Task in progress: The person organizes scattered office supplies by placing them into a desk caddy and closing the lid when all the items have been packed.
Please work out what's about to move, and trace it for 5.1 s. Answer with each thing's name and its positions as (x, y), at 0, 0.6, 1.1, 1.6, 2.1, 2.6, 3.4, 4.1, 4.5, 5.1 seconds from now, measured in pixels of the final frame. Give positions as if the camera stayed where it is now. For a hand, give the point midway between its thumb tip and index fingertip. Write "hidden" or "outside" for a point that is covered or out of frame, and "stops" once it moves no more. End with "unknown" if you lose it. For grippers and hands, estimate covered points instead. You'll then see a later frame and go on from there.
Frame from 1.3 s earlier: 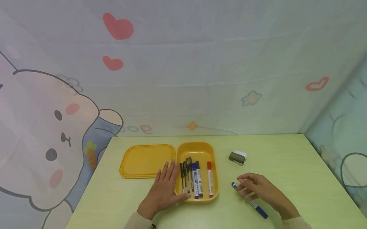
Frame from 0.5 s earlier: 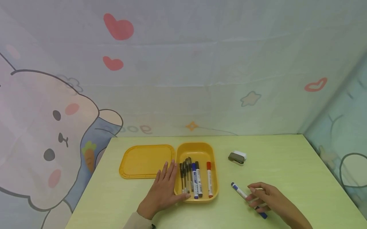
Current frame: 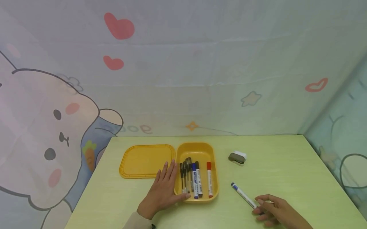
blue-capped white marker: (249, 200) (248, 199) (249, 200) (247, 198) (255, 192) (258, 190) (251, 177) (239, 168) (229, 166) (218, 167)
right hand: (251, 196) (255, 198) (256, 204) (255, 203) (263, 191) (264, 181) (255, 165) (242, 153) (232, 151) (220, 152)

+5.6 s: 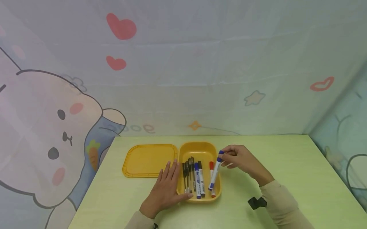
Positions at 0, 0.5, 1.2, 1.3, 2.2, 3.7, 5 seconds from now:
blue-capped white marker: (216, 170) (214, 174) (208, 180) stops
right hand: (216, 153) (212, 157) (211, 162) (211, 162) (231, 155) (243, 154) (236, 155)

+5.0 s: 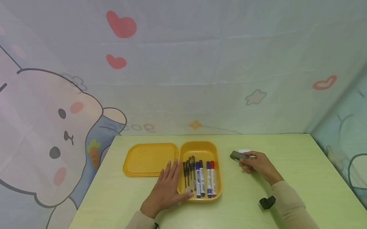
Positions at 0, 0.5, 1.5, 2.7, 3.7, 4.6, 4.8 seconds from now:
gray mini stapler: (239, 156) (239, 156) (239, 158) (234, 153) (223, 148) (206, 147) (203, 147)
right hand: (237, 154) (237, 153) (236, 155) (233, 152) (222, 147) (206, 145) (203, 144)

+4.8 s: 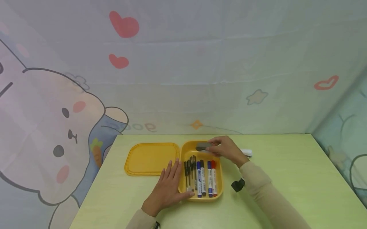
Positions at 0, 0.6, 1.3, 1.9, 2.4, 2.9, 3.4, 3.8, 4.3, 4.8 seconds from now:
gray mini stapler: (204, 147) (197, 151) stops
right hand: (204, 144) (200, 144) (208, 145) (218, 146) (228, 147) (235, 148) (242, 149) (246, 149) stops

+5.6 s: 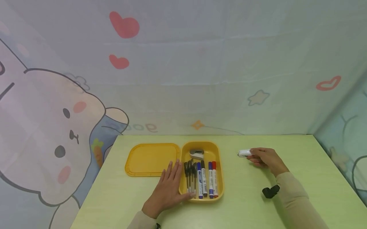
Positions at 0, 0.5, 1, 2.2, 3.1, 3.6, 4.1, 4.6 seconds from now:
white mini stapler: (245, 153) (241, 152) (233, 149) (214, 150) (210, 156) stops
right hand: (245, 148) (241, 146) (234, 144) (215, 144) (216, 146) (220, 148) (228, 148) (235, 152)

